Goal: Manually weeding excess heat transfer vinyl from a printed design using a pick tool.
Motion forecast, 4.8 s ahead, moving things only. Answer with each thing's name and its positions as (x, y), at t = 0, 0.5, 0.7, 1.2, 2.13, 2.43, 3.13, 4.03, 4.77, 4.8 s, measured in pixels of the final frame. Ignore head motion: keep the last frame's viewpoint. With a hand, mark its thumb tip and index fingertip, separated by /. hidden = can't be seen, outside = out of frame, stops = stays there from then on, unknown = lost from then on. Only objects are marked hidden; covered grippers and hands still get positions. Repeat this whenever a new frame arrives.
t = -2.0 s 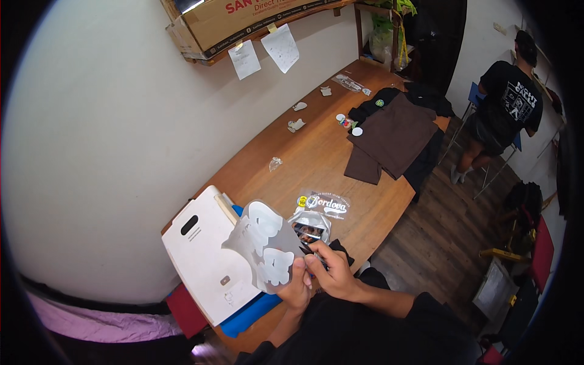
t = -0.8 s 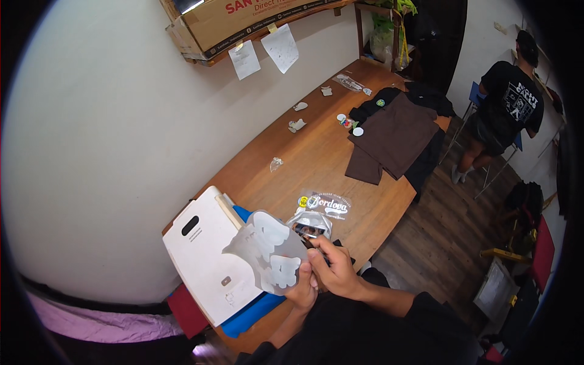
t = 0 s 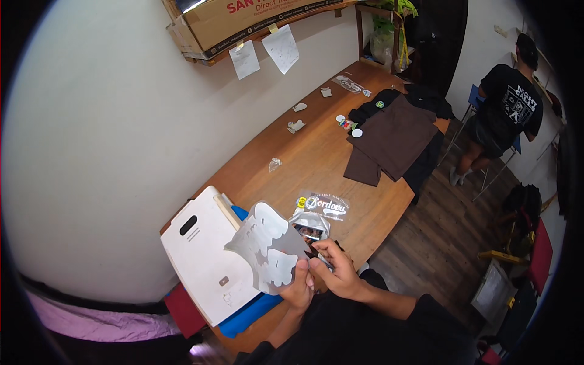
transfer film with green Family Gathering lettering: (266, 246) (273, 245) (267, 246) (273, 246) (268, 247) (263, 245) (266, 247) (286, 225) (284, 251) (283, 252)
small thread snips with black blades: (318, 256) (316, 255) (317, 256) (317, 254) (364, 231) (339, 227) (345, 241) (357, 212) (331, 263) (331, 265)
left hand: (297, 260)/(274, 244) (297, 260)/(277, 246) (296, 261)/(276, 244) (299, 261)/(278, 245) (294, 261)/(274, 249) (289, 258)/(272, 247) (293, 260)/(275, 247) (282, 263)/(259, 257) (300, 254)/(294, 249) (298, 254)/(292, 249)
right hand: (308, 261)/(308, 248) (308, 262)/(306, 252) (307, 262)/(307, 251) (309, 257)/(307, 247) (338, 240)/(340, 219) (333, 224)/(328, 214) (320, 239)/(317, 234) (334, 210)/(328, 209) (333, 246)/(321, 241) (330, 251)/(320, 247)

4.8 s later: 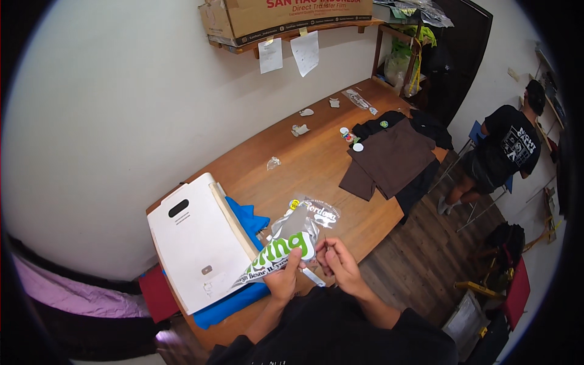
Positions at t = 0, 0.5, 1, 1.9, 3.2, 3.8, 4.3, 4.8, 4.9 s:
small thread snips with black blades: (324, 264) (316, 259) (314, 257) (312, 256) (311, 252) (313, 251) stops
right hand: (325, 250)/(315, 246) (308, 261)/(304, 255) (306, 264)/(305, 257) (306, 262)/(305, 258) (309, 258)/(302, 260) (310, 256)/(304, 261) stops

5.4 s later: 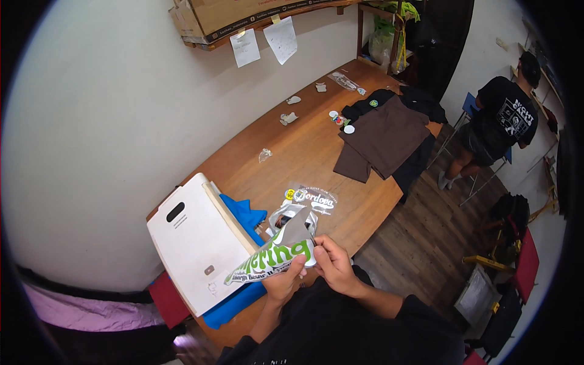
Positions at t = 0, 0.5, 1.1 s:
transfer film with green Family Gathering lettering: (276, 249) (280, 250) (282, 234)
left hand: (298, 255)/(289, 246) (301, 257)/(291, 247) (301, 256)/(280, 233)
right hand: (311, 248)/(306, 251) (317, 243)/(308, 248) (323, 241)/(319, 225)

